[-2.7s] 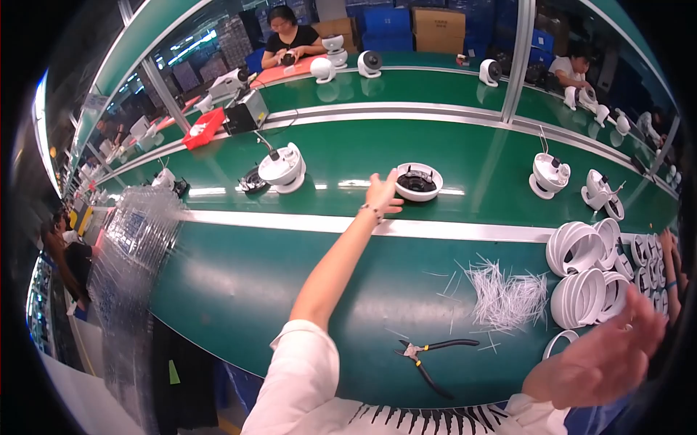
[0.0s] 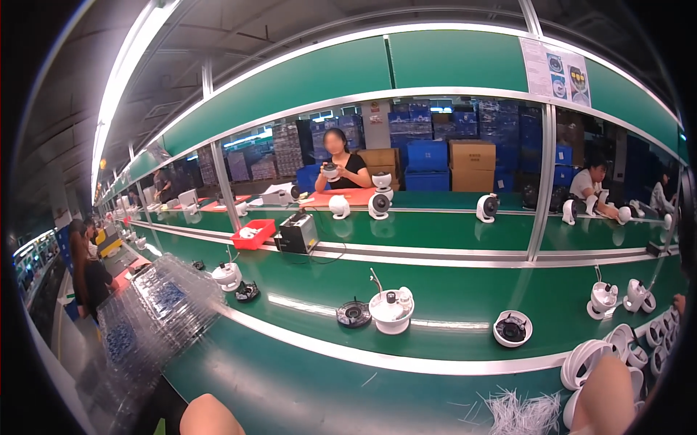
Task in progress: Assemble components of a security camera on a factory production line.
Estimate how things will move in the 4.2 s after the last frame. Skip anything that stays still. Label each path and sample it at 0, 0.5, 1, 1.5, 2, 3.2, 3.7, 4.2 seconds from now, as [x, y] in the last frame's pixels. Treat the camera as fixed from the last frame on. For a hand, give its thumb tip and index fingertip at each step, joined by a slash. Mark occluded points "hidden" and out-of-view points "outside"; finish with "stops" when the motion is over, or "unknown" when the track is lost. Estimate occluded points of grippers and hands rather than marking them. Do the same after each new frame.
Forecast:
yellow and black cutting pliers: outside outside outside outside outside [504, 368] [532, 426] [602, 419]
white camera body with wires: [391, 310] [391, 310] [391, 310] [391, 310] [479, 312] [512, 336] [513, 325] [561, 395]

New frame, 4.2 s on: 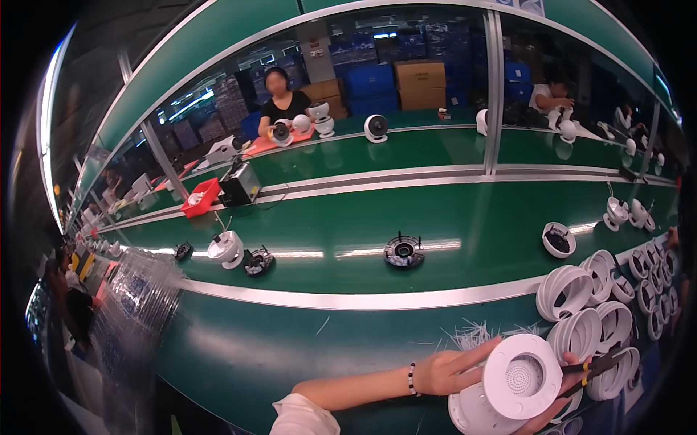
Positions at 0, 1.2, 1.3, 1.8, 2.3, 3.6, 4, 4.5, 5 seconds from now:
yellow and black cutting pliers: [586, 372] [390, 416] [393, 422] [383, 420] stops
white camera body with wires: [504, 386] [380, 237] stops
black disc with blue circuit board: [403, 253] [403, 253] [403, 253] [444, 245] [411, 268] [337, 294] [354, 305] [336, 293] [309, 283]
white plastic housing ring: [558, 396] [558, 396] [558, 396] [558, 396] [558, 396] [385, 385] [398, 354] [373, 394] [364, 375]
left hand: [470, 371]/[486, 357] [329, 240]/[315, 237] [366, 240]/[360, 229] [434, 243]/[430, 234] [396, 277]/[400, 259] [345, 311]/[342, 292] [359, 319]/[357, 299] [345, 305]/[342, 286] [329, 294]/[325, 277]
right hand: [564, 380]/[576, 359] [406, 431]/[404, 404] outside/[404, 411] [409, 430]/[411, 413] [542, 408]/[556, 397] [373, 422]/[392, 367] [387, 394]/[421, 326] [404, 415]/[366, 399] [360, 412]/[369, 402]

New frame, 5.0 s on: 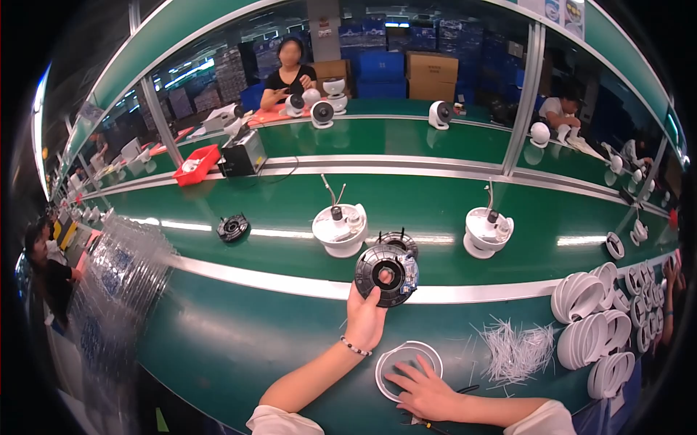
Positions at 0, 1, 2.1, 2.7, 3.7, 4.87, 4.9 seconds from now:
black disc with blue circuit board: [386, 275] [419, 299] [418, 319] [405, 315] [434, 318] [485, 249] [485, 249]
white plastic housing ring: [409, 372] [450, 303] [416, 321] [404, 314] [434, 318] [485, 248] [485, 248]
left hand: [378, 286]/[372, 266] [420, 321]/[406, 290] [384, 288]/[422, 287] [369, 289]/[413, 286] [400, 283]/[436, 296] [487, 257]/[494, 240] [502, 263]/[512, 247]
right hand: [403, 411]/[412, 400] [438, 327]/[471, 276] [403, 362]/[440, 287] [384, 349]/[434, 279] [447, 336]/[455, 312] outside/[433, 399] outside/[432, 399]

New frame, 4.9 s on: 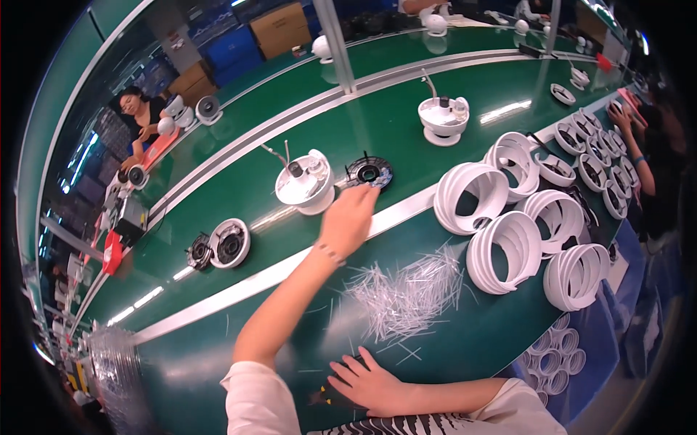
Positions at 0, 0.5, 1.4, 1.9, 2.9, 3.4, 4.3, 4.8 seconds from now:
yellow and black cutting pliers: [327, 396] [354, 365] [425, 266] [392, 288] [406, 329] [386, 359] [360, 395] [344, 394]
white camera body with wires: [305, 182] [305, 182] [350, 162] [349, 238] [303, 243] [320, 296] [177, 256] [232, 229]
black disc with blue circuit board: [369, 173] [292, 254] [257, 342] stops
left hand: [351, 207]/[351, 186] [303, 286]/[306, 265] [362, 168]/[360, 164] [319, 283]/[321, 234] [304, 279]/[283, 241] [330, 289]/[303, 256] [195, 248]/[204, 238] [241, 211]/[241, 207]
right hand: [374, 411]/[335, 377] [358, 400]/[346, 385] [436, 323]/[400, 271] [429, 305]/[376, 308] [447, 347]/[398, 336] [463, 405]/[439, 401] [383, 409]/[363, 382] [371, 407]/[352, 387]

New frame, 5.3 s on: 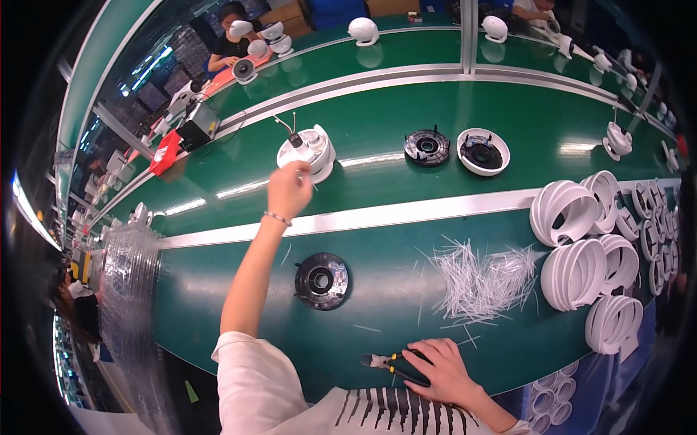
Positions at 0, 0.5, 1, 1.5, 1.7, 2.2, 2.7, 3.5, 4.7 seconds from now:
black disc with blue circuit board: [427, 147] [427, 147] [460, 146] [472, 168] [482, 199] [451, 243] [403, 236] [330, 272] [293, 283]
white plastic housing ring: hidden hidden [586, 273] [586, 273] [586, 273] [581, 277] [419, 366] [399, 360] [406, 343]
left hand: [302, 173]/[301, 170] [347, 183]/[347, 191] [450, 136]/[433, 121] [439, 170]/[446, 157] [433, 182]/[444, 174] [401, 206]/[424, 195] [378, 219]/[395, 194] [342, 215]/[364, 219] [319, 221]/[335, 220]
right hand: [411, 381]/[408, 355] [412, 382]/[408, 356] [406, 385]/[402, 357] [456, 363]/[466, 351] [563, 318]/[582, 307] [568, 304]/[574, 301] [394, 391]/[401, 389] [392, 394]/[409, 327] [406, 379]/[403, 368]

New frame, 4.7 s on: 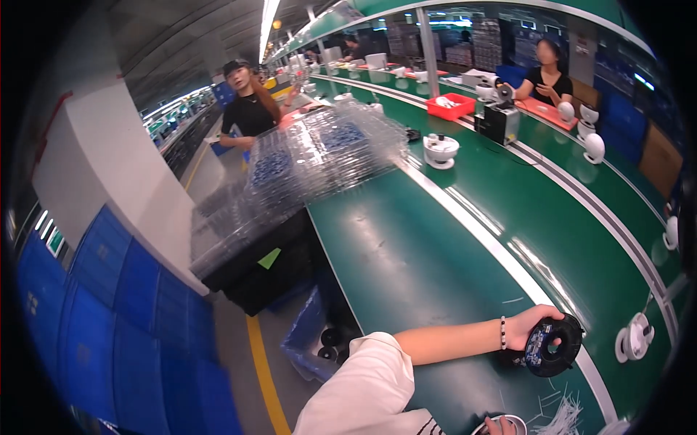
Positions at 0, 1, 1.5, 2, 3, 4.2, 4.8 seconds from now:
black disc with blue circuit board: [552, 344] [550, 336] [549, 322] [568, 324] [565, 369] [552, 370] [555, 377]
white plastic housing ring: [500, 428] [503, 420] [500, 408] [493, 408] [573, 386] [549, 371] [552, 377]
left hand: [563, 314]/[570, 324] [556, 306]/[566, 318] [553, 284]/[566, 299] [567, 294]/[580, 299] [564, 349]/[574, 343] [555, 314]/[577, 354] [561, 321]/[576, 361]
right hand: outside outside [499, 423]/[527, 407] [459, 425]/[519, 391] [565, 396]/[596, 382] [517, 391]/[589, 360] [513, 405]/[596, 363]

